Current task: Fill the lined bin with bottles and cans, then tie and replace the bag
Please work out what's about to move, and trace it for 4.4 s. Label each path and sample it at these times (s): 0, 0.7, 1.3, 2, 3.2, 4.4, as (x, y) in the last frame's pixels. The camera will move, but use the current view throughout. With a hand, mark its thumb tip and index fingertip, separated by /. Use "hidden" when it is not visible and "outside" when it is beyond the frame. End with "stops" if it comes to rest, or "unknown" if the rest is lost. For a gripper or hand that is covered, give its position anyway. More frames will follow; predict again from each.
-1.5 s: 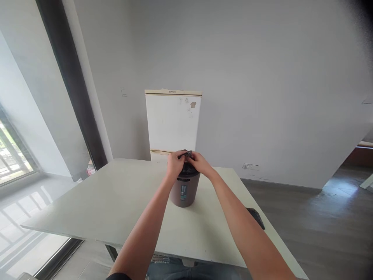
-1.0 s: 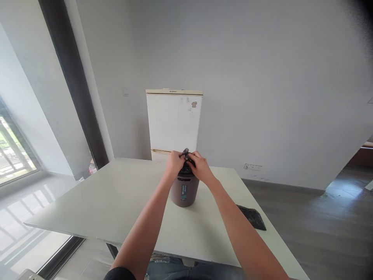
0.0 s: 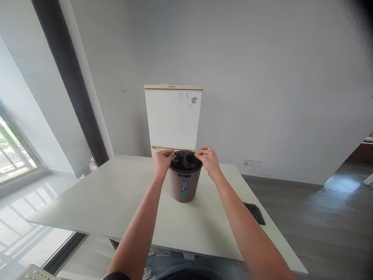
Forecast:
black trash bag filled with bottles and cans: (186, 161) (184, 161) (182, 162) (193, 128) (216, 156) (227, 169)
left hand: (174, 154)/(175, 152) (165, 156)/(164, 154) (171, 147)/(173, 146) (157, 186)/(159, 186) stops
right hand: (195, 153)/(197, 157) (205, 159)/(205, 165) (181, 149)/(184, 153) (224, 87)/(220, 98) (243, 140)/(240, 148) (254, 160)/(251, 160)

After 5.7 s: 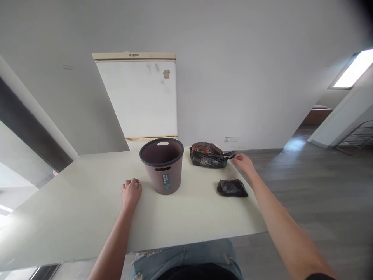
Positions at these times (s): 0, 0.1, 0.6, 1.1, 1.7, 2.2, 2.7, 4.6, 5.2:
empty black trash bag: (232, 187) (232, 187) (221, 189) (189, 194) (173, 213) (179, 216) (189, 220) (142, 254) (177, 231)
left hand: (138, 185)/(139, 183) (138, 184)/(140, 183) (149, 182)/(151, 183) (146, 191)/(148, 190) (162, 209)/(161, 220) (120, 205)/(127, 203) (123, 211)/(120, 205) (138, 203)/(135, 212) (153, 231)/(163, 212)

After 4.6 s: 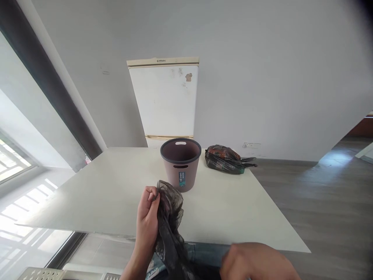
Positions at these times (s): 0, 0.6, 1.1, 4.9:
empty black trash bag: (171, 229) (198, 220) (195, 217) (240, 214)
left hand: (160, 192)/(156, 200) (169, 221)/(179, 206) (161, 203)/(162, 197) outside
right hand: outside (221, 201)/(219, 204) (244, 187)/(240, 186) unknown

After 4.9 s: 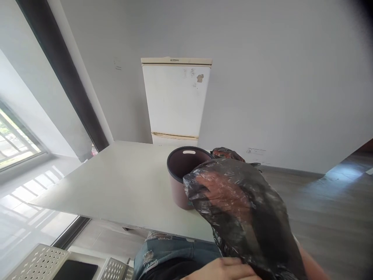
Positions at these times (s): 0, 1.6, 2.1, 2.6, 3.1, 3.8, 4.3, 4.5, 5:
empty black trash bag: (245, 214) (195, 184) (196, 182) (190, 171) (191, 177) (190, 175) (188, 175) (189, 181) (189, 181)
left hand: outside (158, 198)/(162, 188) (166, 170)/(159, 162) (158, 157)/(158, 159) (162, 176)/(160, 172) (172, 194)/(167, 176) (163, 196)/(165, 184) (161, 197)/(168, 194) (159, 192)/(163, 189)

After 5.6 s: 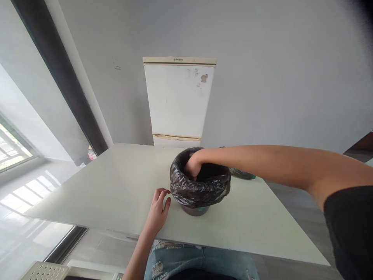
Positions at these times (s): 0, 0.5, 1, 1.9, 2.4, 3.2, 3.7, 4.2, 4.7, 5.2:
empty black trash bag: (199, 180) (199, 178) (199, 178) (197, 178) (203, 178) (200, 177) (201, 177) (203, 171) (207, 160) (207, 160)
small mauve plastic bin: (197, 193) (197, 193) (197, 193) (197, 193) (197, 193) (200, 190) (200, 189) (201, 183) (201, 173) (211, 170)
left hand: (169, 198)/(172, 194) (169, 198)/(171, 194) (169, 199)/(171, 196) (169, 198)/(171, 196) (168, 196)/(164, 184) (189, 210)/(170, 180) (182, 202)/(169, 183) (180, 199)/(177, 199) (177, 199)/(173, 186) (177, 201)/(179, 200)
right hand: (186, 176)/(186, 171) (234, 150)/(227, 154) (223, 155)/(225, 164) (214, 167)/(216, 169) (241, 177)/(235, 156) (211, 207)/(210, 179) (204, 211)/(206, 183) (202, 203)/(205, 181) (205, 205)/(201, 185) (206, 204)/(201, 193)

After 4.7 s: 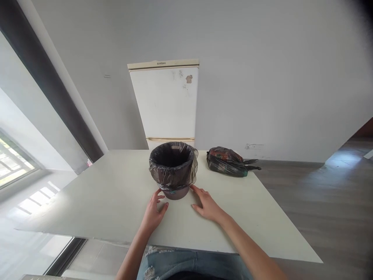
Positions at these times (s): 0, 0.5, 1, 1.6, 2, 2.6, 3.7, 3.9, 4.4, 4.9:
black trash bag filled with bottles and cans: (227, 162) (227, 162) (227, 162) (224, 164) (229, 176) (226, 185) (210, 198) (209, 198) (208, 195) (210, 199)
left hand: (165, 202)/(162, 189) (166, 204)/(168, 203) (166, 204)/(168, 205) (167, 207)/(172, 202) (169, 207)/(176, 201) (171, 206)/(175, 202) (173, 200)/(174, 199) (170, 201)/(172, 202) (187, 209)/(189, 203) (193, 215)/(189, 202)
right hand: (194, 206)/(190, 186) (195, 205)/(189, 195) (228, 168)/(228, 168) (236, 171)/(237, 171) (224, 187)/(222, 188) (221, 204)/(218, 204) (231, 212)/(224, 210) (240, 204)/(235, 203) (226, 217)/(220, 209) (233, 206)/(227, 208)

